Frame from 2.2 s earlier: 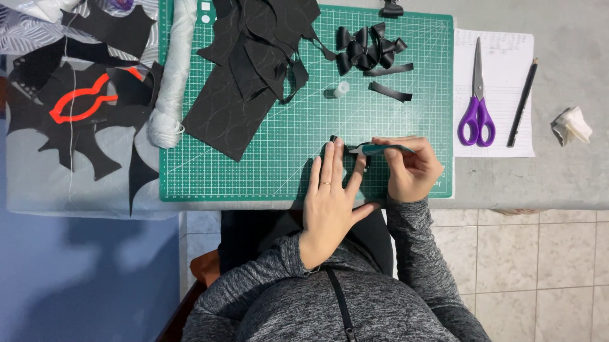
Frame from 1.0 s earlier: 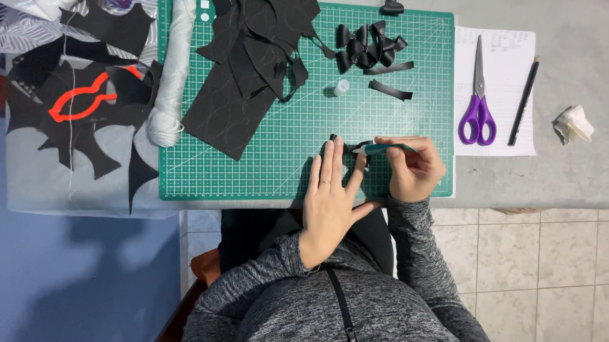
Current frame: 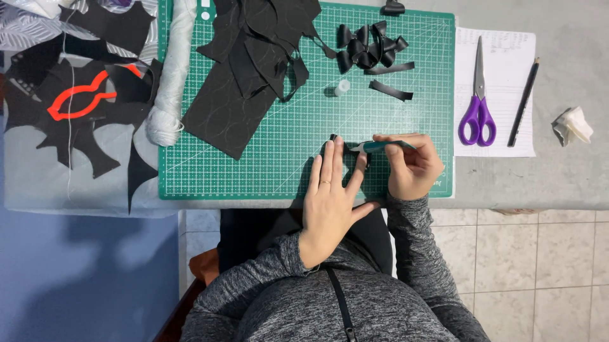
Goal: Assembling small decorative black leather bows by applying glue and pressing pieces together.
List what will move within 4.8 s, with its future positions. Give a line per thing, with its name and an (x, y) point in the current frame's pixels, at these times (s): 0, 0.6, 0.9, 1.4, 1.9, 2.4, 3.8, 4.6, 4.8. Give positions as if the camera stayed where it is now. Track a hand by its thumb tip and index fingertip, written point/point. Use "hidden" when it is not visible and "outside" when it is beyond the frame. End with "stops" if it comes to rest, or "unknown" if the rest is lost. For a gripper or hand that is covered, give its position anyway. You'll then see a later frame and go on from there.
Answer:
teal glue tube: (380, 146) (423, 138) (422, 155) stops
small black leather bow: (393, 6) (393, 6) (393, 6) (393, 6) outside (412, 134) (356, 168) (355, 163) (355, 163)
left hand: (379, 203)/(363, 155) (380, 199)/(364, 154) (384, 209)/(371, 157) (312, 202)/(311, 191) (301, 202)/(302, 195) (379, 165)/(370, 131) (339, 155)/(335, 164) (338, 157)/(331, 163) (338, 157)/(330, 164)
right hand: (386, 142)/(389, 143) (412, 112)/(414, 102) (406, 114)/(414, 100) (419, 8)/(420, 1) outside (413, 100)/(411, 74) (364, 155)/(368, 143) (359, 157)/(368, 145) (359, 158)/(369, 145)

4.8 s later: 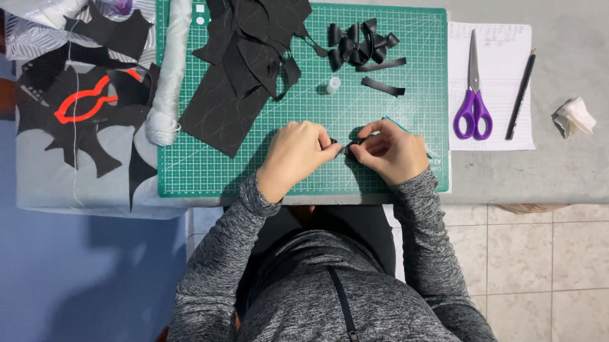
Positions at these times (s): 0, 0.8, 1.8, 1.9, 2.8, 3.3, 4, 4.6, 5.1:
left hand: (333, 148)/(326, 156) (334, 144)/(338, 143) (342, 174)/(347, 148) (344, 176)/(347, 149) (344, 177)/(349, 149) (344, 178)/(350, 148) (345, 177)/(350, 147) stops
right hand: (355, 151)/(365, 138) (357, 147)/(357, 142) (353, 148)/(356, 143) (354, 149)/(357, 145) (403, 150)/(404, 144) (377, 152)/(378, 164) (367, 200)/(367, 198) (365, 158)/(373, 146) (370, 163)/(374, 161)

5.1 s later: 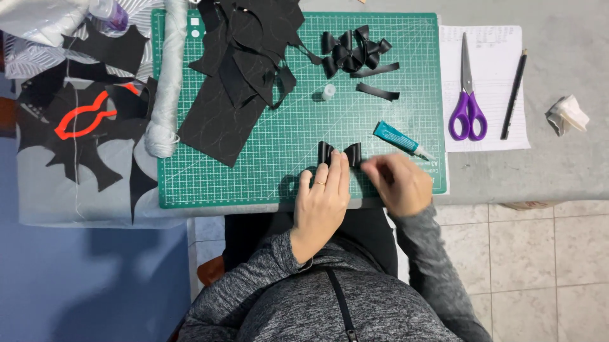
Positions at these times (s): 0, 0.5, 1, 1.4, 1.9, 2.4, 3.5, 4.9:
right hand: (366, 167)/(370, 165) (367, 223)/(366, 220) (354, 163)/(352, 157) (357, 181)/(361, 179) (373, 218)/(365, 218) (357, 164)/(359, 133) stops

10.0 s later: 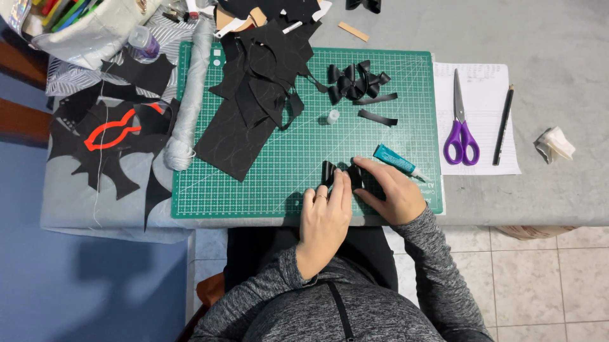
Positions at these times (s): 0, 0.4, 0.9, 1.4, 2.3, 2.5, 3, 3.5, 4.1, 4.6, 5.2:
teal glue tube: (398, 161) (398, 161) (398, 161) (398, 161) (398, 161) (398, 161) (398, 161) (398, 161) (398, 161) (392, 176) (421, 163)
large black leather bow: (342, 174) (345, 175) (400, 24) (363, 7) outside outside outside (361, 19) (361, 19) (361, 19) hidden
small black leather bow: (342, 173) (344, 175) (399, 27) (365, 10) outside (369, 2) outside (365, 11) (365, 11) hidden hidden
small black leather bow: hidden hidden (366, 84) (366, 84) (366, 84) (366, 84) (366, 84) (366, 84) (365, 97) (339, 192) (339, 192)
left hand: (338, 192)/(346, 170) (342, 197)/(349, 173) (296, 192)/(304, 176) (298, 193)/(305, 180) (298, 193)/(306, 179) (297, 193)/(305, 181) (297, 193)/(304, 181) (297, 196)/(305, 184) (295, 203)/(301, 190) (292, 200)/(304, 191) (339, 229)/(341, 210)
right hand: (354, 189)/(354, 160) (359, 187)/(357, 158) (418, 53)/(428, 11) (388, 32)/(390, 1) (380, 25)/outside (388, 26)/outside (380, 19)/outside (361, 75)/(362, 59) (368, 93)/(369, 84) (381, 178)/(380, 160) (412, 171)/(419, 156)

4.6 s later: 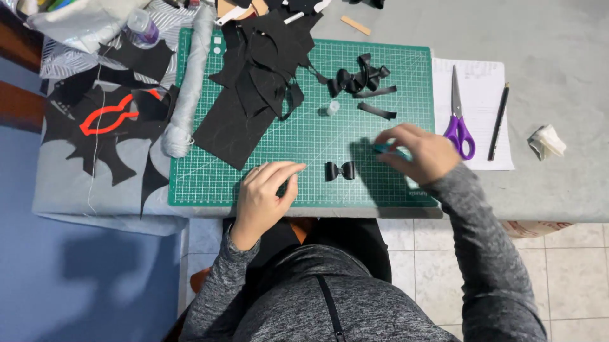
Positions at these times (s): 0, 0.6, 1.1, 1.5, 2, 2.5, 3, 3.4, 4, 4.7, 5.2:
teal glue tube: (394, 153) (424, 141) (389, 150) (387, 152) (384, 150) (383, 152) (373, 151) stops
left hand: (295, 174)/(307, 165) (339, 204)/(341, 186) (371, 202)/(352, 164) (371, 200)/(354, 165) (374, 197)/(354, 163) stops
right hand: (381, 156)/(381, 137) (413, 148)/(421, 134) (409, 144)/(408, 140) (407, 145)/(405, 144) (402, 145)/(400, 145) (400, 146)/(398, 147) (380, 148)/(383, 152) (375, 152)/(379, 152) (372, 155)/(376, 156) (375, 155)/(381, 156) (380, 154)/(385, 155)

